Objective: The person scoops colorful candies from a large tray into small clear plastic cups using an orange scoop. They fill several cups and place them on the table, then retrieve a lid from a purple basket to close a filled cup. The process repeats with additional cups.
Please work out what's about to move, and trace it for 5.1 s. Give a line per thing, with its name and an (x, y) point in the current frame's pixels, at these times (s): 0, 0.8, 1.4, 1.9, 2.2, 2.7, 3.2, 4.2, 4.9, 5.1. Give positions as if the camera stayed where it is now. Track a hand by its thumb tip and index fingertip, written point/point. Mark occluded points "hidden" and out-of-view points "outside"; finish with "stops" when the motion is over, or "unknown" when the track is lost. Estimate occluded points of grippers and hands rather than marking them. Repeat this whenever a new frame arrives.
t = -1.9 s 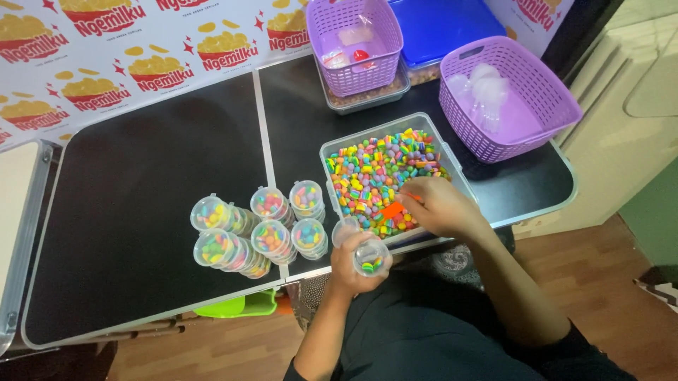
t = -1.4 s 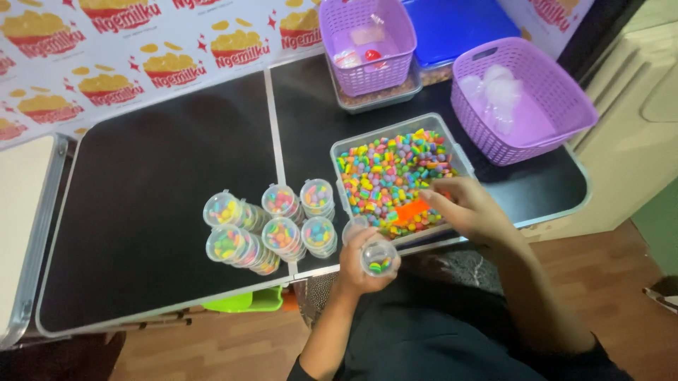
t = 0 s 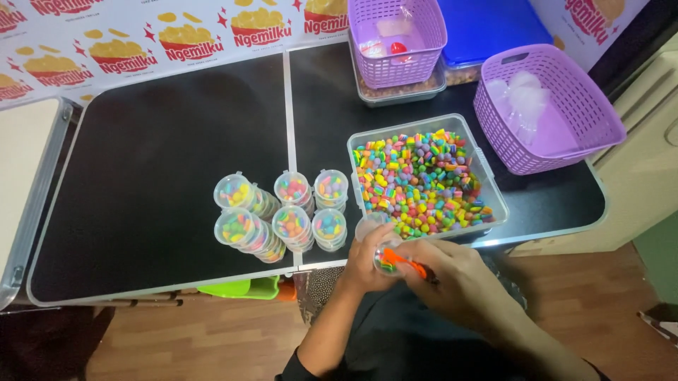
small orange scoop: (405, 264) (404, 264) (424, 205) (384, 192) (382, 194) (375, 198) (381, 203) (386, 254) stops
left hand: (408, 268)/(390, 226) (408, 274)/(389, 227) (406, 264)/(381, 226) (405, 270)/(378, 230) (402, 266)/(378, 231) (401, 276)/(376, 231) (404, 272)/(379, 232) (404, 271)/(375, 223) stops
right hand: (404, 269)/(398, 253) (413, 262)/(407, 250) (435, 190)/(433, 186) (390, 188)/(386, 189) (384, 191)/(382, 195) (390, 202)/(391, 212) (387, 201)/(390, 216) (403, 263)/(404, 259) (405, 269)/(410, 275) (404, 266)/(409, 273)

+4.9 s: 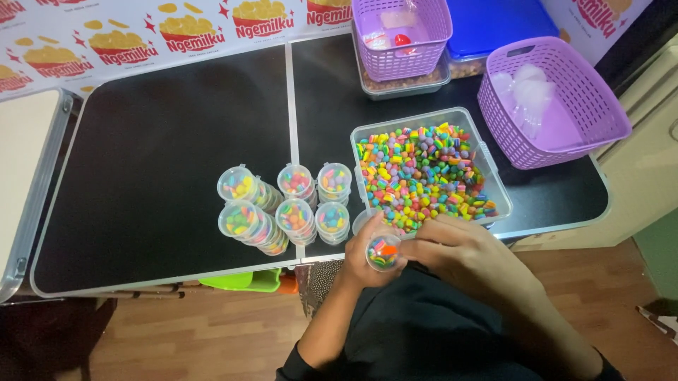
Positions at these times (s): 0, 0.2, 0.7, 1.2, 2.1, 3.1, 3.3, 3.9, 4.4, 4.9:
small clear plastic cup with hinged lid: (383, 253) (384, 252) (383, 252) (384, 252) (379, 253) (378, 254) (377, 254) (375, 258) (372, 266) (376, 279)
small orange scoop: (393, 250) (390, 249) (389, 243) (396, 241) (392, 157) (387, 192) (392, 194) (396, 208) (386, 210) (392, 207)
left hand: (408, 261)/(380, 214) (406, 259)/(379, 212) (406, 259)/(380, 215) (408, 260)/(382, 214) (402, 259)/(377, 214) (403, 268)/(377, 215) (405, 270)/(377, 215) (400, 266)/(372, 216) (394, 273)/(374, 223) (400, 290)/(382, 232)
right hand: (411, 260)/(417, 266) (410, 257)/(415, 264) (417, 252)/(419, 255) (420, 254)/(426, 257) (405, 151)/(411, 167) (397, 186)/(392, 195) (396, 190)/(398, 192) (407, 198)/(400, 205) (392, 197)/(398, 215) (397, 193)/(398, 210)

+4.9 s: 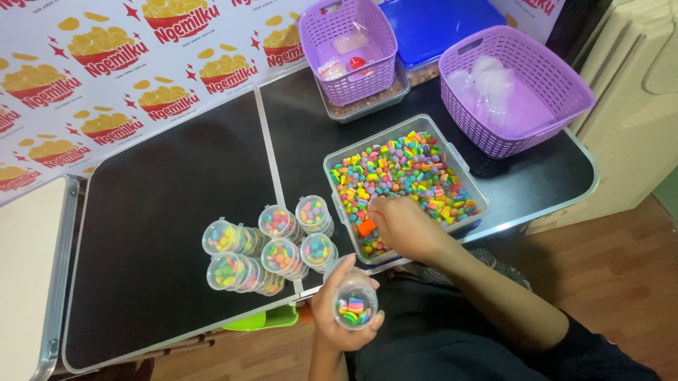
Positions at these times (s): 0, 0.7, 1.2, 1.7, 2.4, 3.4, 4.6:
small clear plastic cup with hinged lid: (355, 305) (346, 296) (373, 279) (373, 286) (373, 280) (380, 271) (373, 278)
small orange scoop: (369, 225) (374, 221) (387, 252) (375, 257) (378, 287) (382, 269) (387, 275)
left hand: (381, 311)/(353, 257) (370, 302)/(343, 250) (393, 287)/(363, 227) (396, 296)/(367, 236) (401, 293)/(363, 233) (400, 284)/(368, 232) (398, 287)/(366, 232)
right hand: (369, 211)/(376, 227) (373, 210)/(388, 230) (386, 249)/(389, 252) (382, 266)/(399, 258) (398, 298)/(404, 290) (395, 287)/(412, 290) (414, 293)/(398, 288)

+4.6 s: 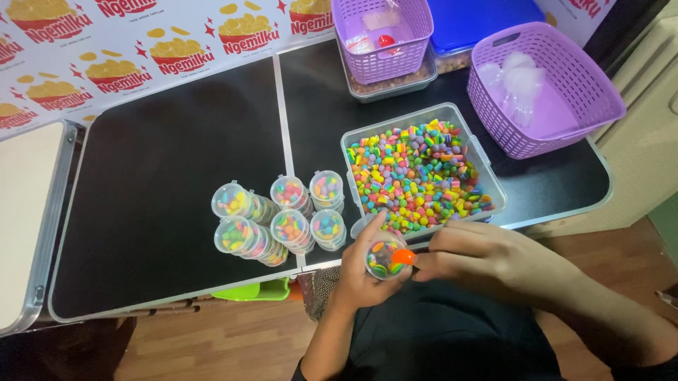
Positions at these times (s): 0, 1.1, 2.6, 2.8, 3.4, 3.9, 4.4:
small orange scoop: (406, 257) (424, 184) (423, 186) (427, 185) (436, 185) (430, 188) (436, 187)
left hand: (410, 271)/(383, 213) (400, 268)/(374, 220) stops
right hand: (431, 278)/(416, 271) (429, 174)/(438, 186) (431, 186)/(428, 186) (433, 184)/(435, 184) (437, 174)/(450, 189) (433, 181)/(434, 187) (441, 181)/(458, 187)

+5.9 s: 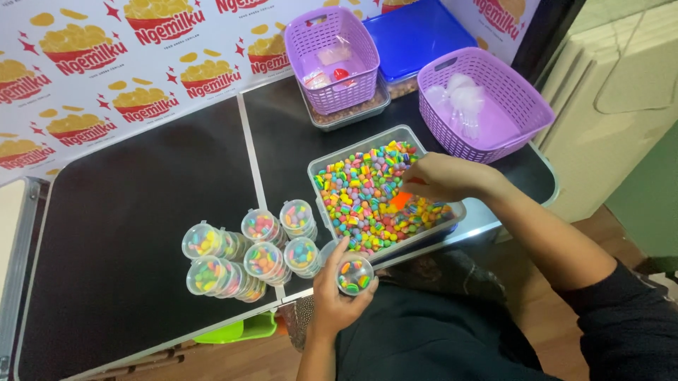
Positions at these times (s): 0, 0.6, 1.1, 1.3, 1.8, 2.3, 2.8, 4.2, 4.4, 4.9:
small orange scoop: (405, 196) (399, 207) (398, 203) (395, 210) (387, 223) (372, 227) (383, 227) (363, 262) (371, 247) (374, 234)
right hand: (402, 190)/(412, 199) (399, 199)/(414, 207) (399, 195)/(424, 205) (394, 201)/(417, 211) (385, 215)/(406, 220) (386, 225)/(386, 227) (381, 219)/(404, 229) (370, 263)/(374, 261) (378, 257)/(381, 254) (375, 231)/(387, 232)

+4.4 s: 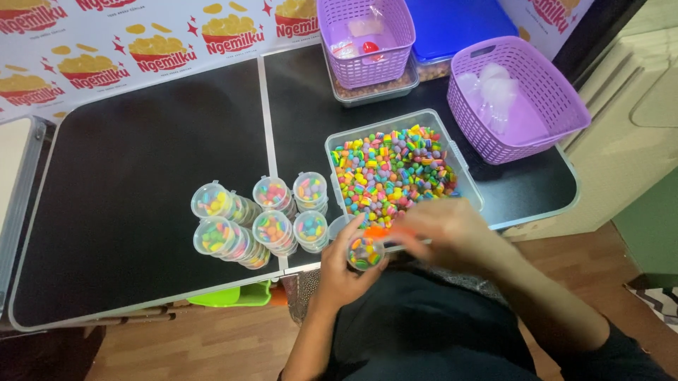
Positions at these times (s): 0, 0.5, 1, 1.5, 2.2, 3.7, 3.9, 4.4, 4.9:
small orange scoop: (386, 232) (386, 219) (395, 208) (403, 205) (403, 206) (390, 193) (396, 211) (399, 219) (395, 215)
right hand: (392, 242)/(394, 240) (388, 216)/(399, 218) (394, 204)/(404, 211) (398, 198)/(400, 206) (409, 207)/(413, 201) (403, 197)/(392, 190) (395, 207)/(396, 211) (393, 209)/(422, 220) (392, 204)/(401, 216)

